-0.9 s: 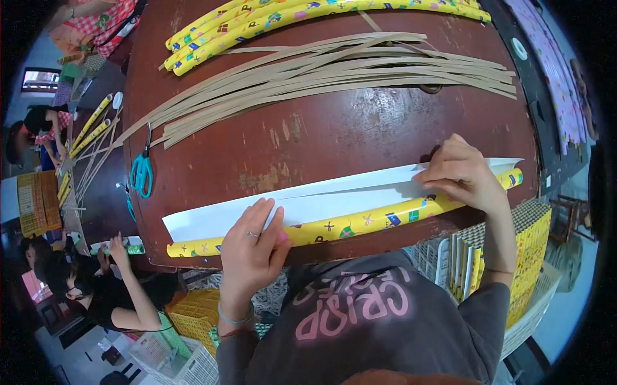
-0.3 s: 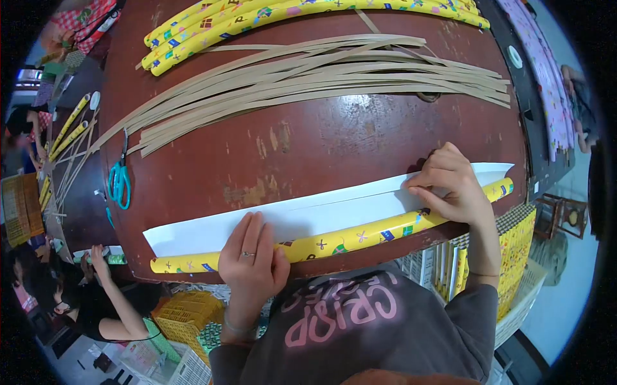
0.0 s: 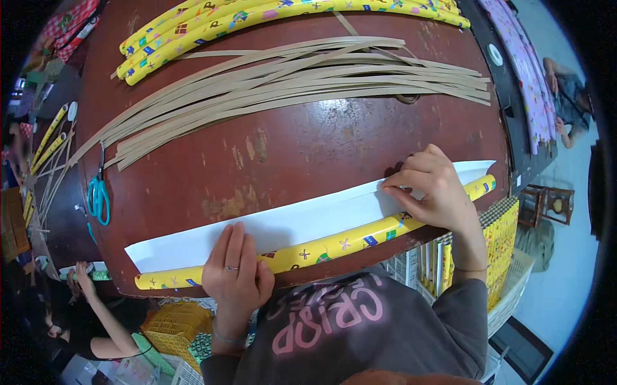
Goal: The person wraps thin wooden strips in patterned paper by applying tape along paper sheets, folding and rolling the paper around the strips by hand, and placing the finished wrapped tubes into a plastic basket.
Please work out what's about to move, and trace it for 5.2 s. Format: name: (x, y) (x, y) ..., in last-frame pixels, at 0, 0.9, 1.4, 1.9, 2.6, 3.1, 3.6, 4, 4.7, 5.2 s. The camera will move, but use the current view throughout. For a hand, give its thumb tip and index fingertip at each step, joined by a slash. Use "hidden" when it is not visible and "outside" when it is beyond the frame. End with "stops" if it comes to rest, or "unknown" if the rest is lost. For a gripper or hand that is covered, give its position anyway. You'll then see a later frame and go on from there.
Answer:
partly rolled yellow patterned paper with white underside: (326, 237) (327, 235) (304, 240) (307, 232) (338, 224) (366, 215) (371, 216) (371, 214) (355, 222) (309, 238)
left hand: (258, 261)/(248, 234) (255, 261)/(246, 237) (219, 257)/(212, 237) (318, 235)/(316, 212) (350, 233)/(342, 207) (351, 235)/(344, 210) (349, 237)/(341, 209) (347, 238)/(343, 209) (336, 237)/(333, 212) (286, 243)/(283, 223)
right hand: (393, 190)/(392, 184) (389, 191)/(390, 185) (358, 206)/(358, 198) (350, 200)/(350, 196) (415, 193)/(412, 175) (444, 187)/(439, 174) (444, 185)/(437, 172) (444, 185)/(437, 171) (434, 190)/(429, 176) (387, 207)/(382, 194)

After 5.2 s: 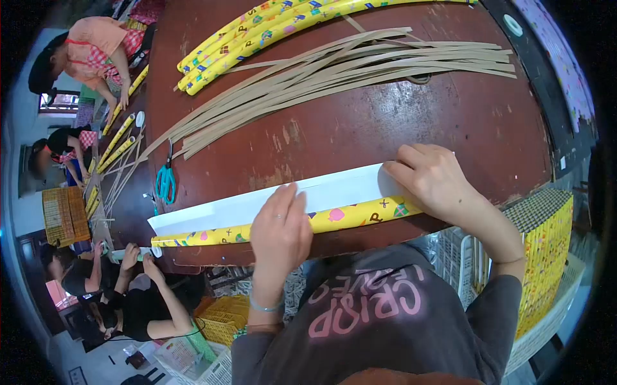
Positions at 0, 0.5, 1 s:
partly rolled yellow patterned paper with white underside: (323, 210) (327, 210) (344, 204)
left hand: (304, 216)/(301, 196) (386, 213)/(381, 190) (390, 209)/(384, 186)
right hand: (403, 185)/(394, 169) (399, 184)/(395, 172) (424, 176)/(419, 153)

